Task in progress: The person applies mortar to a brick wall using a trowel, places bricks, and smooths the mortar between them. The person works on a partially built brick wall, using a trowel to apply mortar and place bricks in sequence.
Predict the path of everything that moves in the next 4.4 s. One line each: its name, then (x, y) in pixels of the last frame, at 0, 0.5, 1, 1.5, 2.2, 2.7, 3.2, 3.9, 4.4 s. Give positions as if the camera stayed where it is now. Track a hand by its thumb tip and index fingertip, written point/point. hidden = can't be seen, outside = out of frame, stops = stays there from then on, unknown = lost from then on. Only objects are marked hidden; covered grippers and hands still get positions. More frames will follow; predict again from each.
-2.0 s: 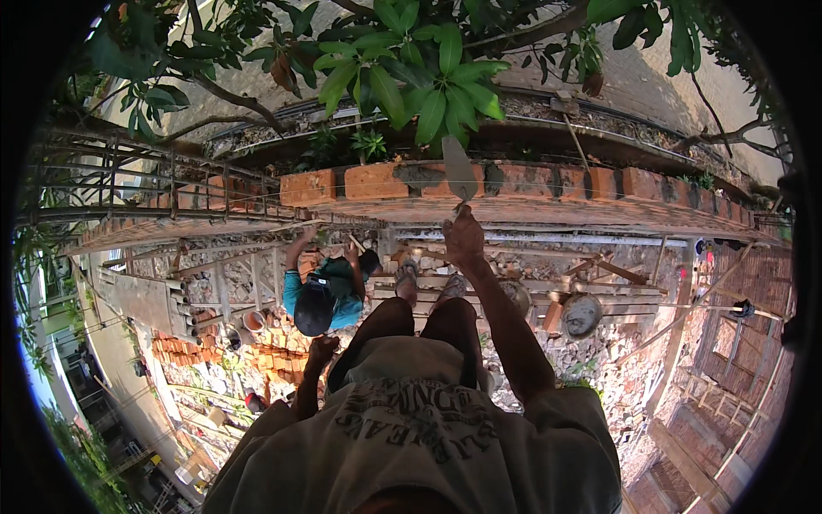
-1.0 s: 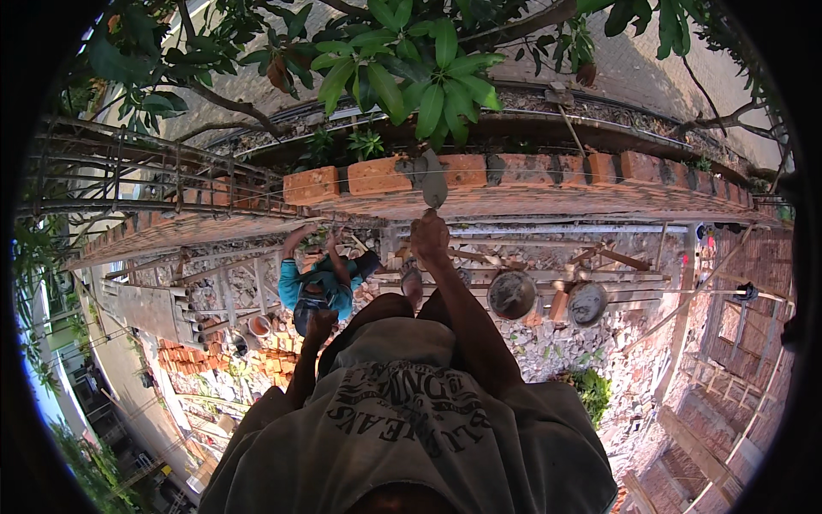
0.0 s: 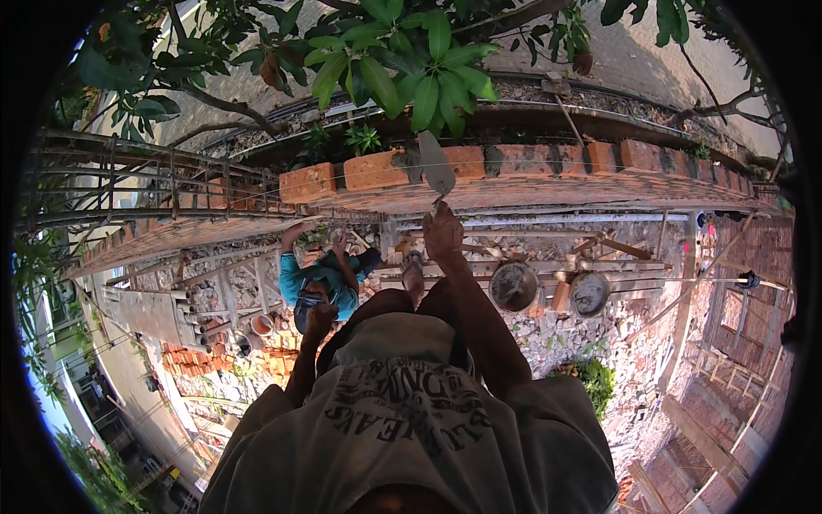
metal trowel with wooden handle: (438, 176) (460, 193) (453, 190) (391, 190) (358, 188) (366, 212) (513, 302) (501, 297) (463, 237)
left hand: (334, 313)/(331, 315) (330, 310)/(330, 318) (337, 317)/(336, 313) (331, 316)/(332, 325) (333, 317)/(336, 326) (332, 316)/(332, 323) (318, 346)/(305, 349) (402, 294)/(395, 303) (344, 325)/(344, 332)
right hand: (431, 219)/(437, 211) (477, 219)/(477, 212) (444, 213)/(446, 215) (391, 213)/(391, 212) (357, 219)/(362, 219) (385, 238)/(386, 232) (502, 323)/(503, 321) (493, 312)/(492, 315) (476, 273)/(478, 267)

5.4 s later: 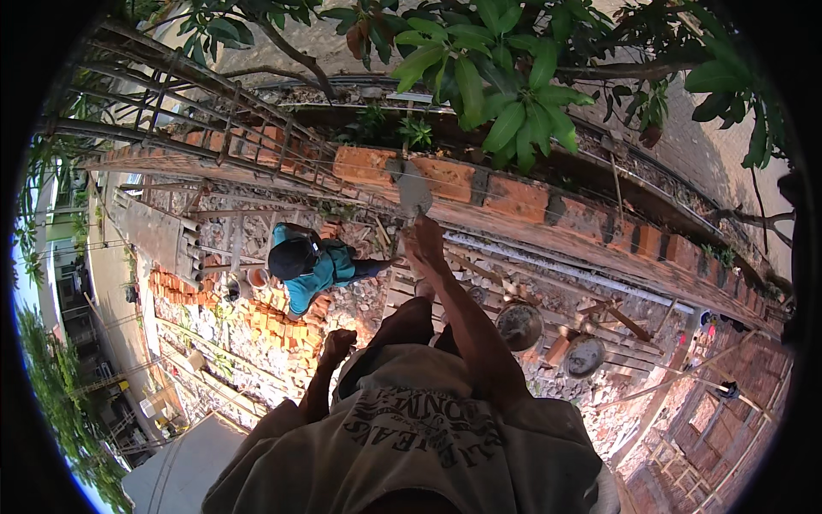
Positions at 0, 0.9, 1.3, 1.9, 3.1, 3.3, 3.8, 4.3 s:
metal trowel with wooden handle: (415, 200) (414, 193) (416, 193) (433, 219) (519, 311) (504, 335) (516, 332) (508, 336)
left hand: (355, 335)/(352, 342) (356, 328)/(355, 339) (355, 323)/(354, 335) (355, 325)/(355, 337) (442, 211)/(447, 189) (503, 190)/(513, 168) (516, 150)/(506, 130) (498, 130)/(489, 108)
right hand: (412, 222)/(414, 225) (401, 219)/(401, 222) (405, 219)/(404, 222) (435, 232)/(438, 227) (503, 328)/(506, 327) (486, 352)/(491, 352) (509, 339)/(513, 340) (495, 345)/(498, 346)

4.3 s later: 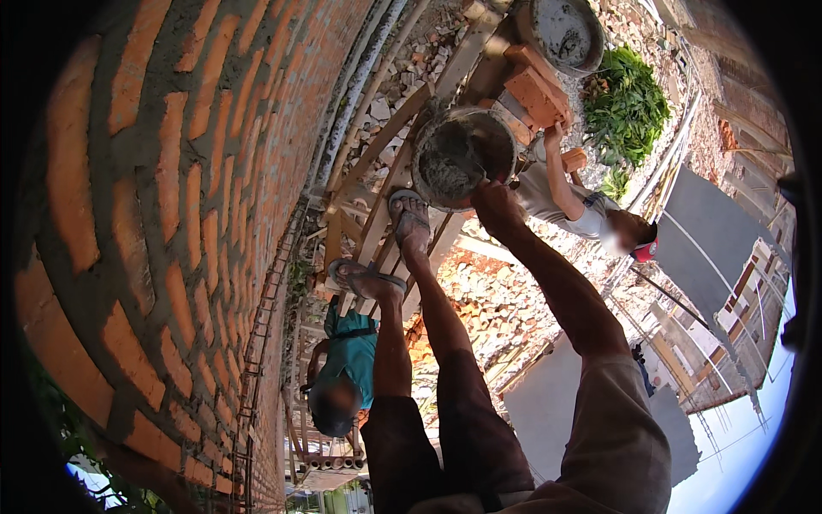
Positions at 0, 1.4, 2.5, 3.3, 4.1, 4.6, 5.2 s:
metal trowel with wooden handle: (477, 167) (481, 156) (436, 192) (273, 257) (122, 277) (230, 287) hidden
left hand: (98, 443)/(85, 412) (97, 425)/(90, 397) (95, 425)/(90, 399) (123, 397)/(99, 383) (335, 468)/(314, 458) (344, 446)/(348, 448) (351, 430)/(357, 431)
right hand: (487, 199)/(489, 193) (475, 177)/(484, 169) (440, 205)/(436, 216) (323, 365)/(321, 336) (164, 305)/(177, 361) (306, 352)/(331, 308) unknown

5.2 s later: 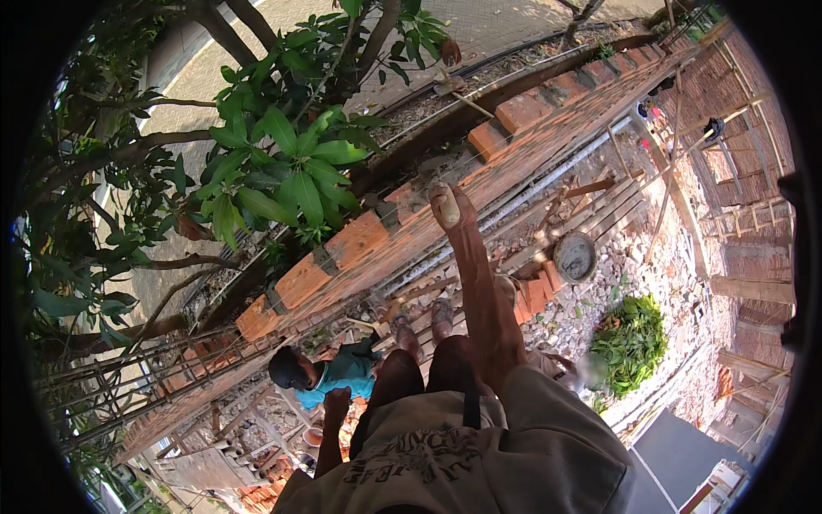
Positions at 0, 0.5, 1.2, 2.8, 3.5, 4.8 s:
metal trowel with wooden handle: (439, 186) (450, 185) (453, 190) (472, 197) (475, 203) (454, 178)
left hand: (348, 392)/(347, 398) (346, 393)/(349, 403) (349, 391)/(353, 402) (349, 386)/(347, 389) (345, 396)/(344, 405) (326, 392)/(328, 401)
right hand: (446, 180)/(439, 182) (468, 215)/(475, 209) (470, 197)/(475, 206) (492, 220)/(494, 221) (485, 228)/(488, 236) (463, 167)/(454, 171)

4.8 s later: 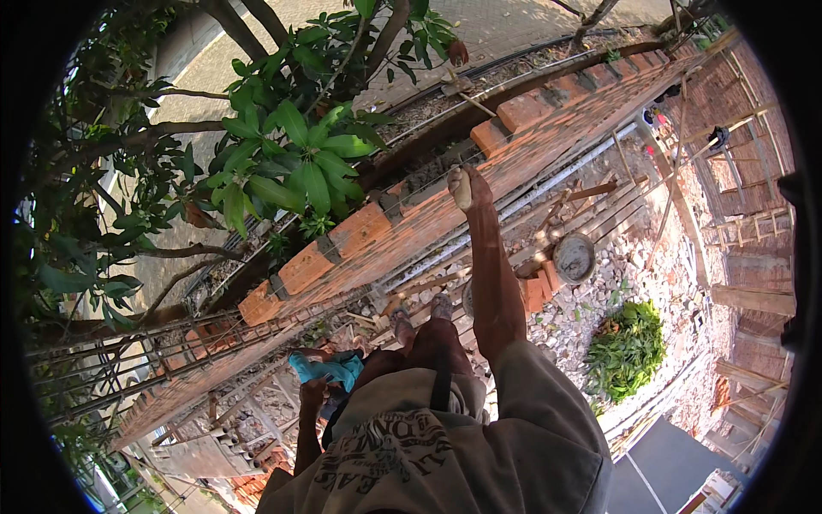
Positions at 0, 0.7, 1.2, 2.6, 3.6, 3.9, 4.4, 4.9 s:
metal trowel with wooden handle: (456, 173) (412, 308) (490, 314) (475, 308) (478, 304) (441, 278) (424, 191) (419, 207)
left hand: (324, 380)/(325, 388) (322, 382)/(322, 388) (333, 381)/(331, 383) (334, 386)/(333, 390) (334, 368)/(334, 371) (354, 372)/(347, 374) (348, 397)/(350, 405) (347, 369)/(348, 380)
right hand: (465, 163)/(456, 167) (430, 324)/(427, 324) (483, 320)/(483, 323) (471, 320)/(469, 320) (484, 328)/(482, 337) (476, 298)/(471, 292) (449, 202)/(435, 190) (449, 238)/(454, 220)

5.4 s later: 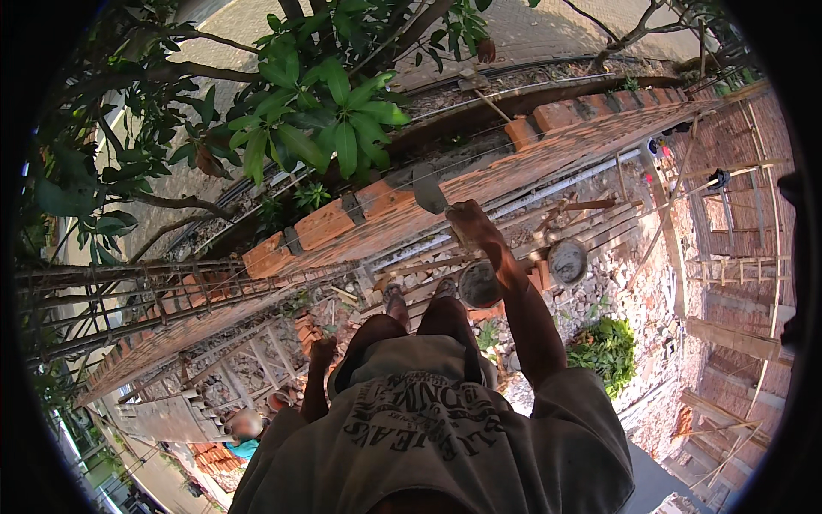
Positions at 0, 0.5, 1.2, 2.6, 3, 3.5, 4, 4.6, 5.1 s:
metal trowel with wooden handle: (433, 197) (420, 207) (373, 214) (381, 222) (456, 287) (471, 301) (489, 292) (467, 302) (464, 297)
left hand: (333, 336)/(332, 350) (331, 327)/(330, 339) (323, 338)/(322, 349) (299, 362)/(298, 373) (345, 322)/(338, 323) (455, 279)/(450, 274) (454, 277)/(453, 275) (449, 277)/(447, 277) (449, 279)/(446, 279)
right hand: (453, 214)/(459, 217) (437, 227)/(444, 230) (389, 219)/(384, 227) (375, 252)/(381, 253) (451, 312)/(458, 304) (465, 307)/(465, 309) (477, 302)/(479, 302) (468, 311)/(469, 312) (464, 310)/(463, 308)

